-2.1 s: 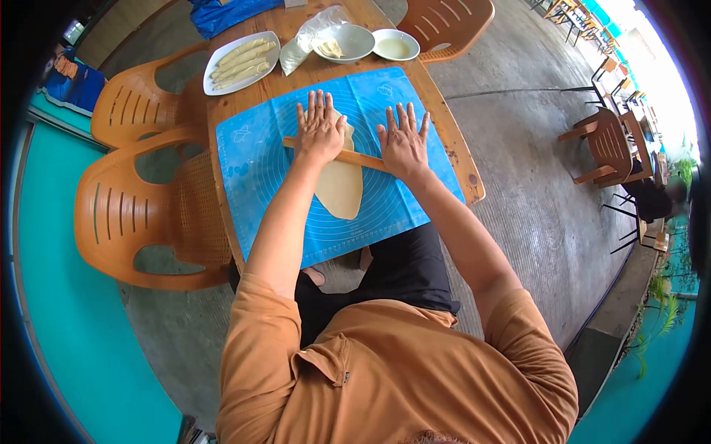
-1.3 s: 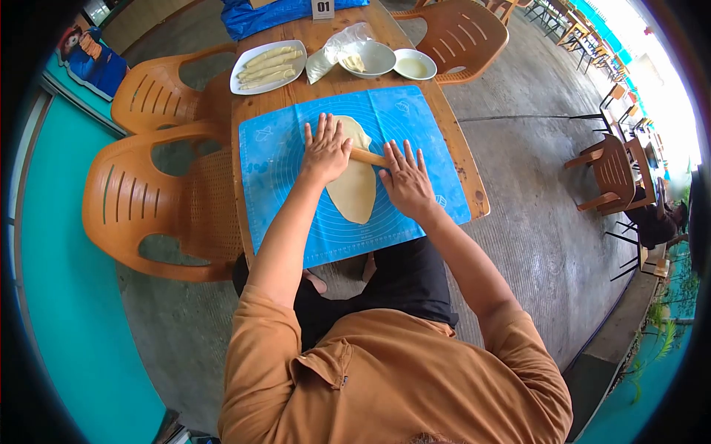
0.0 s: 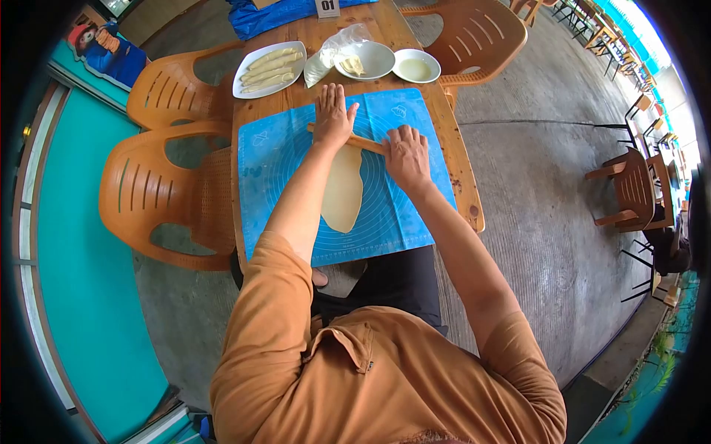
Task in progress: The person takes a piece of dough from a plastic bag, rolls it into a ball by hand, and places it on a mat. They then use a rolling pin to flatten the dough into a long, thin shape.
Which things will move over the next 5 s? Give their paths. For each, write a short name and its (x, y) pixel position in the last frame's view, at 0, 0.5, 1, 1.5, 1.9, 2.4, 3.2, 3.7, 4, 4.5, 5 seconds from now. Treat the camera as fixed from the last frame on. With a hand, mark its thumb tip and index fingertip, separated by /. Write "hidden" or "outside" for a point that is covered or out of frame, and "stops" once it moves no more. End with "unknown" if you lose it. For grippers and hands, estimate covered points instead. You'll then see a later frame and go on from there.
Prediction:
wooden rolling pin: (359, 142) (357, 141) (325, 210) (322, 211) (318, 196) (317, 176) (313, 152) (310, 141) (306, 137) (300, 130) (300, 121)
left hand: (357, 100)/(338, 81) (334, 136)/(334, 124) (306, 221)/(299, 209) (311, 216)/(299, 187) (302, 184)/(286, 160) (319, 187)/(305, 160) (305, 137)/(293, 119) (298, 117)/(286, 98) (295, 108)/(280, 90) (297, 129)/(291, 113) (294, 119)/(287, 104)
right hand: (384, 141)/(391, 132) (382, 147)/(389, 144) (360, 204)/(357, 193) (344, 195)/(348, 165) (328, 162)/(336, 135) (317, 133)/(328, 108) (333, 143)/(341, 117) (324, 118)/(336, 96) (319, 109)/(334, 89) (313, 97)/(328, 80) (361, 103)/(362, 97)

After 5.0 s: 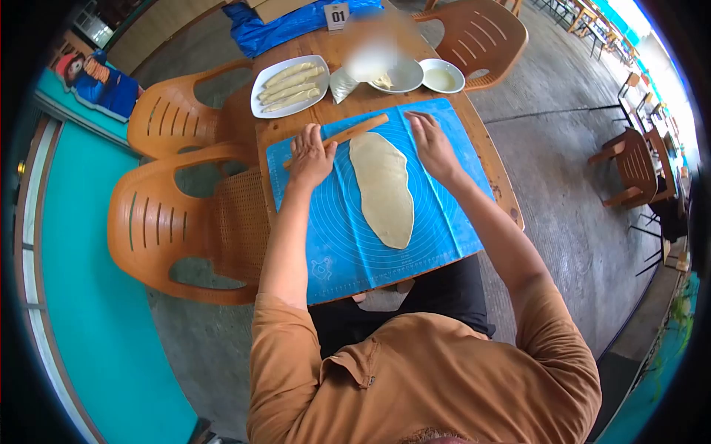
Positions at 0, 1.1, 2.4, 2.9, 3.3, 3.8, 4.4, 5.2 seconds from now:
wooden rolling pin: (338, 139) (402, 226) (391, 185) (402, 182) (398, 173) (400, 156) (406, 146) (404, 138)
left hand: (332, 137)/(321, 122) (393, 230)/(396, 217) (394, 147)/(386, 116) (394, 137)/(391, 113) (375, 164)/(369, 143) (383, 133)/(370, 112) (377, 107)/(360, 83) (375, 92)/(355, 76)
right hand: (413, 118)/(408, 112) (425, 236)/(427, 212) (418, 164)/(427, 139) (396, 195)/(406, 162) (398, 169)/(406, 143) (404, 134)/(411, 115) (410, 112)/(421, 97) (414, 125)/(420, 109)

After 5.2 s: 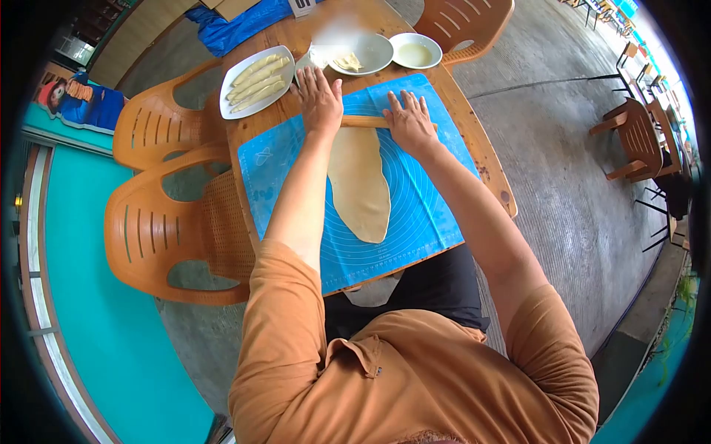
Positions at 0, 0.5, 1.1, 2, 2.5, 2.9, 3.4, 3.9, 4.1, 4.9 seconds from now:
wooden rolling pin: (375, 122) (369, 116) (366, 172) (374, 204) (375, 200) (381, 212) (386, 231) (386, 250) (383, 253) (364, 224)
left hand: (339, 77)/(316, 63) (307, 124)/(298, 112) (309, 159)/(291, 136) (337, 229)/(321, 198) (321, 170)/(297, 148) (328, 196)/(308, 172) (337, 230)/(320, 202) (347, 264)/(329, 239) (348, 270)/(338, 253) (349, 238)/(326, 212)
right hand: (385, 108)/(391, 89) (390, 119)/(390, 110) (382, 173)/(378, 163) (392, 213)/(390, 181) (379, 167)/(384, 139) (387, 191)/(389, 161) (394, 221)/(397, 191) (410, 250)/(404, 223) (415, 246)/(405, 227) (370, 209)/(364, 180)

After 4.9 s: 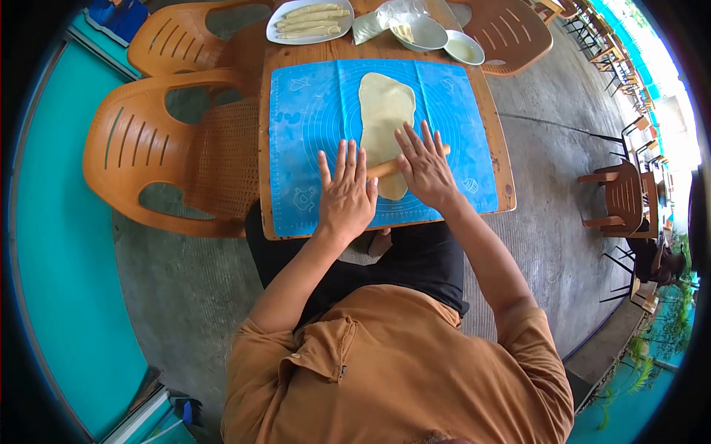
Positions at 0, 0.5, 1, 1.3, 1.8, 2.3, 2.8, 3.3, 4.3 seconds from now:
wooden rolling pin: (391, 168) (381, 141) (370, 126) (367, 120) (359, 114) (353, 104) (349, 95) (353, 91) (402, 188)
left hand: (375, 176)/(359, 145) (359, 135)/(344, 108) (357, 109)/(344, 90) (350, 102)/(337, 79) (350, 90)/(327, 72) (349, 97)/(331, 77) (342, 80)/(324, 65) (354, 85)/(340, 83) (401, 176)/(406, 160)
right hand: (400, 156)/(400, 129) (374, 108)/(382, 82) (368, 66)/(381, 49) (391, 100)/(393, 79) (380, 94)/(387, 72) (367, 75)/(372, 56) (388, 38)/(393, 29) (504, 156)/(497, 145) (417, 199)/(419, 188)

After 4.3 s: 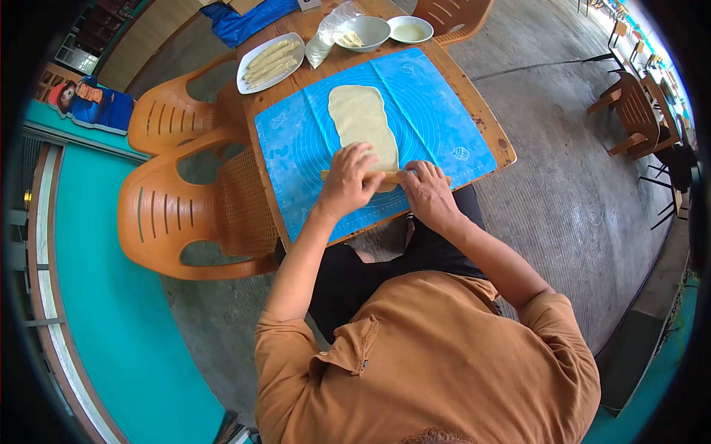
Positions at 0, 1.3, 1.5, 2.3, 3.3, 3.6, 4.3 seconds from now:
wooden rolling pin: (387, 179) (391, 151) (393, 145) (400, 131) (404, 111) (405, 107) (403, 91)
left hand: (380, 168)/(379, 153) (376, 86)/(369, 69) (365, 97)/(357, 82) (377, 93)/(362, 73) (375, 83)/(360, 67) (377, 74)/(359, 60) (303, 116)/(296, 108)
right hand: (406, 183)/(403, 173) (395, 150)/(395, 122) (396, 140)/(399, 113) (386, 128)/(389, 102) (396, 102)/(398, 80) (398, 103)/(398, 84) (401, 74)/(409, 70)

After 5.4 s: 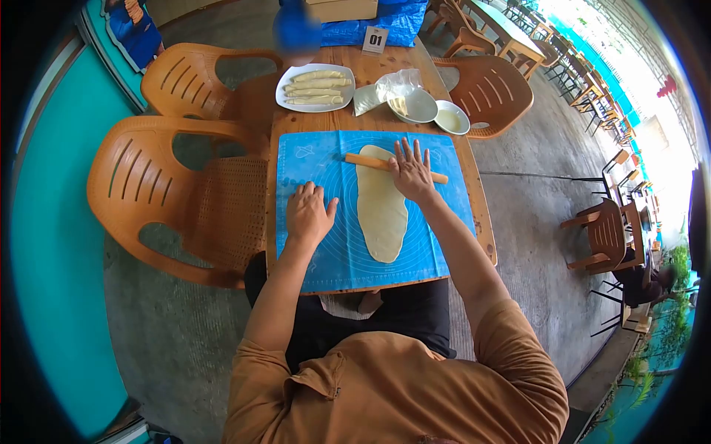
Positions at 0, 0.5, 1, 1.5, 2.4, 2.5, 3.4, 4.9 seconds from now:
wooden rolling pin: (397, 168) (398, 156) (399, 150) (401, 147) (398, 165) (399, 180) (392, 170) (395, 143)
left hand: (333, 198)/(318, 190) (334, 198)/(320, 188) (336, 201)/(321, 187) (335, 202)/(321, 186) (331, 200)/(317, 186) (332, 200)/(318, 186) (336, 191)/(323, 181) (371, 121)/(368, 111)
right hand: (392, 156)/(399, 140) (397, 139)/(407, 130) (403, 129)/(414, 122) (411, 117)/(413, 123) (409, 167)/(405, 157) (409, 182)/(406, 171) (390, 144)/(405, 130) (405, 128)/(417, 125)

